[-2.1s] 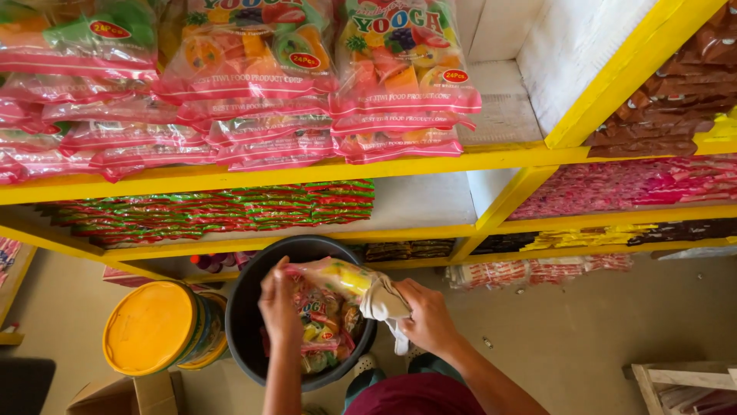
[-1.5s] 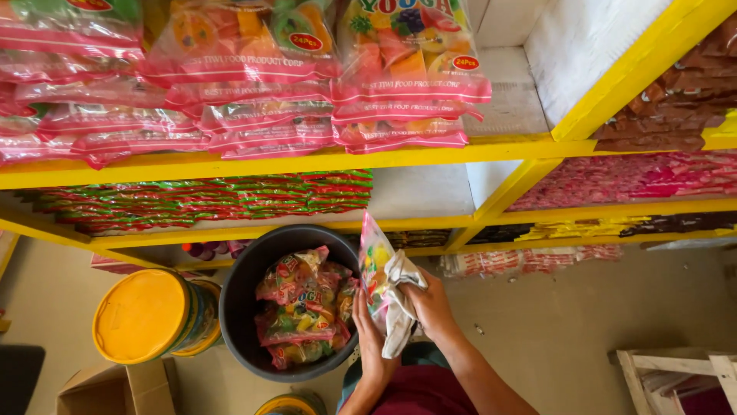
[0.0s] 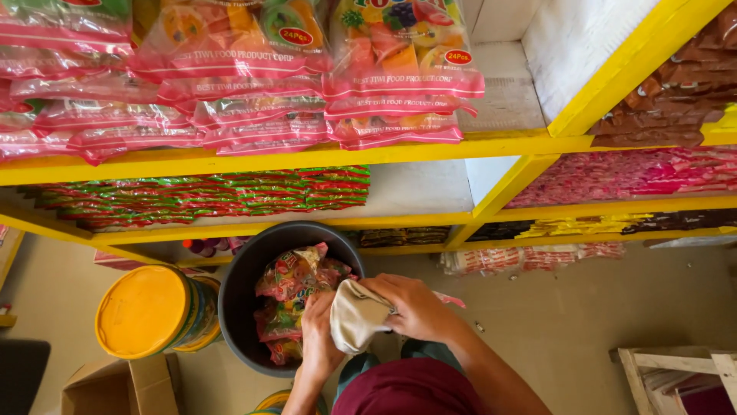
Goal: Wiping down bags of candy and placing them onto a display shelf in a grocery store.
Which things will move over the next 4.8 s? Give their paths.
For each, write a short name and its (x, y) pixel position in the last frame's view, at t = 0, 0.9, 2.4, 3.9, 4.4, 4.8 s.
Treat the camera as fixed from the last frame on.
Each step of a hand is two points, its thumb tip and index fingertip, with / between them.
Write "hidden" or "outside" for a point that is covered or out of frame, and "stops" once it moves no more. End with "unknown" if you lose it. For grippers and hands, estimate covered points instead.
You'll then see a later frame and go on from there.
pink-edged Yooga candy bag: (374, 302) (323, 332) (300, 302) (326, 315) (314, 317) (300, 307)
white wiping cloth: (357, 316) (367, 302) (303, 312) (336, 291) (323, 293) (292, 322)
left hand: (353, 322)/(351, 302) (315, 352)/(311, 348) (273, 318)/(302, 295) (290, 317)/(316, 303) (277, 317)/(310, 295) (262, 317)/(284, 305)
right hand: (383, 321)/(360, 283) (367, 303)/(363, 283) (293, 304)/(289, 280) (346, 292)/(335, 255) (319, 300)/(318, 277) (296, 335)/(277, 313)

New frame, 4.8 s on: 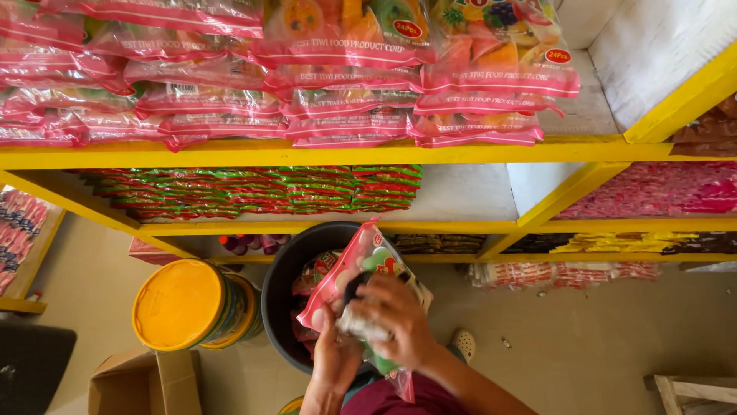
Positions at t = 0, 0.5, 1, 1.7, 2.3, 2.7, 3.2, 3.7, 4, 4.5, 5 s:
pink-edged Yooga candy bag: (363, 302) (383, 281) (414, 264) (421, 272) (428, 282) (421, 283) (431, 290) (430, 290) (432, 275) (412, 262) (403, 266)
white wiping cloth: (364, 316) (386, 323) (435, 281) (458, 254) (466, 256) (463, 271) (486, 285) (489, 273) (515, 245) (468, 241) (458, 232)
left hand: (324, 308)/(346, 298) (338, 300)/(371, 289) (374, 280)/(402, 267) (385, 276)/(413, 263) (392, 282)/(424, 264) (385, 285)/(421, 268) (370, 267)/(396, 264) (428, 323)/(420, 297) (437, 314)/(430, 275) (432, 291)/(420, 257) (433, 318)/(414, 286)
right hand: (366, 329)/(351, 305) (378, 341)/(373, 317) (428, 298)/(426, 270) (444, 269)/(443, 228) (458, 246)/(455, 217) (448, 279)/(451, 242) (476, 287)/(453, 260) (474, 266)/(462, 264) (510, 237)/(508, 224) (462, 240)/(460, 217) (451, 226)/(452, 223)

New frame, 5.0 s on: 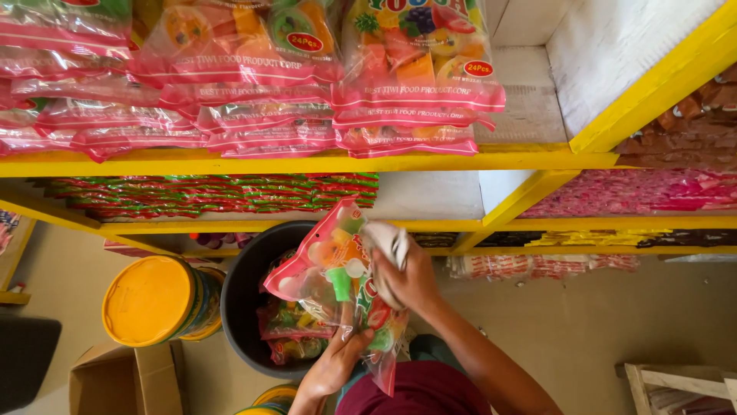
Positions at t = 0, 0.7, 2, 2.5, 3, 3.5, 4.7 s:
pink-edged Yooga candy bag: (343, 282) (356, 276) (353, 291) (355, 292) (357, 270) (354, 296) (339, 294)
white wiping cloth: (387, 254) (354, 313) (419, 274) (391, 279) (383, 346) (417, 288) (418, 289)
left hand: (368, 336)/(356, 300) (372, 338)/(380, 319) (368, 333)/(365, 290) (378, 344)/(367, 296) (345, 318)/(350, 294) (353, 318)/(361, 301) (360, 329)/(361, 327)
right hand: (378, 249)/(382, 244) (347, 318)/(338, 293) (414, 278)/(414, 248) (386, 289)/(382, 257) (368, 360)/(368, 329) (409, 280)/(415, 255) (412, 279)/(402, 275)

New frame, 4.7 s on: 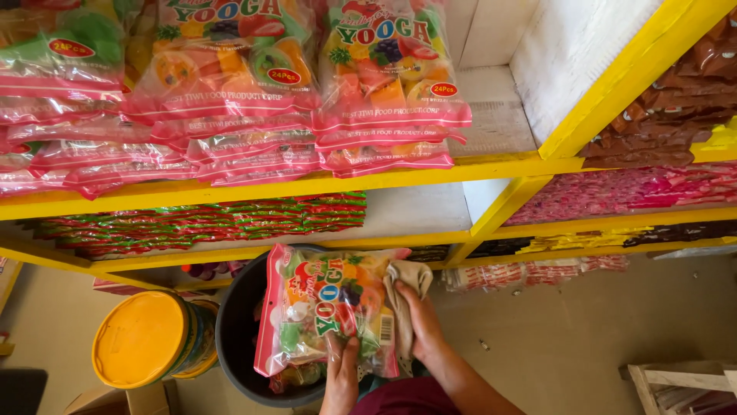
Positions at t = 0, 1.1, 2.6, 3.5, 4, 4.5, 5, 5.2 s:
pink-edged Yooga candy bag: (329, 309) (349, 318) (387, 308) (380, 310) (389, 323) (390, 319) (387, 318) (381, 320)
white wiping cloth: (405, 297) (443, 270) (489, 270) (400, 303) (417, 316) (424, 322) (422, 325) (425, 320)
left hand: (353, 343)/(353, 340) (378, 357)/(381, 344) (382, 300)/(375, 303) (379, 305)/(382, 295) (396, 314)/(402, 298) (399, 318)/(401, 317) (388, 310)/(396, 304) (388, 311)/(387, 308)
right hand: (399, 287)/(389, 284) (434, 251)/(432, 249) (494, 257)/(495, 238) (387, 297)/(399, 268) (409, 311)/(410, 291) (411, 328)/(409, 307) (406, 327)/(407, 293) (412, 316)/(421, 276)

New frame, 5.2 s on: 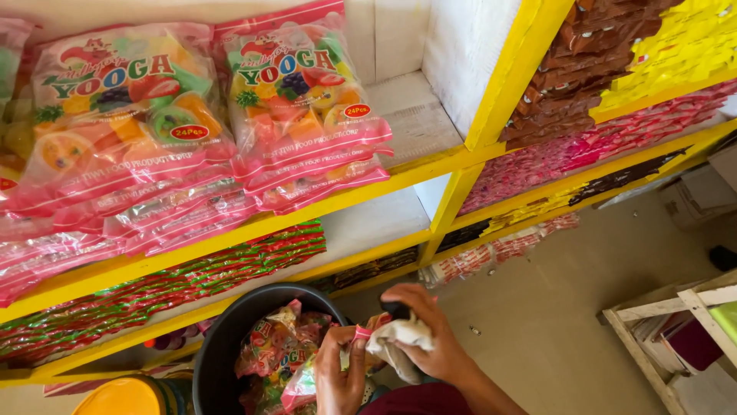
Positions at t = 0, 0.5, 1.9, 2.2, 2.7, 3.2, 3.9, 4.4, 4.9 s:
pink-edged Yooga candy bag: (357, 352) (341, 362) (348, 345) (349, 345) (342, 334) (350, 361) (355, 310) (362, 338) (343, 334)
white wiping cloth: (398, 340) (391, 355) (418, 313) (421, 310) (381, 334) (405, 328) (374, 335) (418, 370) (361, 325)
left hand: (364, 340)/(362, 336) (358, 345)/(355, 346) (320, 358)/(314, 357) (319, 356)/(312, 356) (330, 341)/(331, 343) (358, 350)/(355, 350) (301, 366)/(350, 355) (331, 355)/(341, 340) (338, 356)/(341, 356)
right hand: (385, 339)/(384, 298) (377, 357)/(369, 334) (416, 314)/(401, 294) (418, 310)/(403, 291) (409, 292)/(375, 298) (391, 336)/(385, 293) (364, 332)/(360, 320) (421, 370)/(394, 365) (365, 295)/(380, 248)

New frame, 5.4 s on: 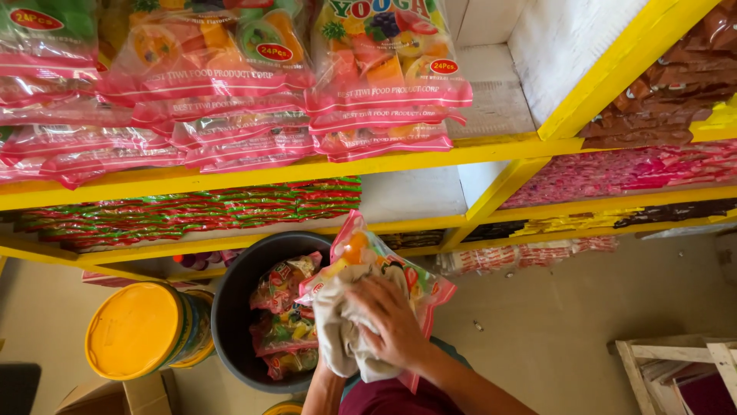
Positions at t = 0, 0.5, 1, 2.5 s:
pink-edged Yooga candy bag: (374, 290) (376, 282) (368, 294) (366, 270)
white wiping cloth: (351, 323) (338, 319) (431, 229) (407, 244)
left hand: (335, 303)/(357, 291) (342, 301)/(352, 287) (331, 306)/(345, 291) (347, 287)/(362, 285)
right hand: (358, 320)/(349, 290) (338, 324)/(335, 298) (432, 233)/(454, 198) (412, 236)/(404, 238)

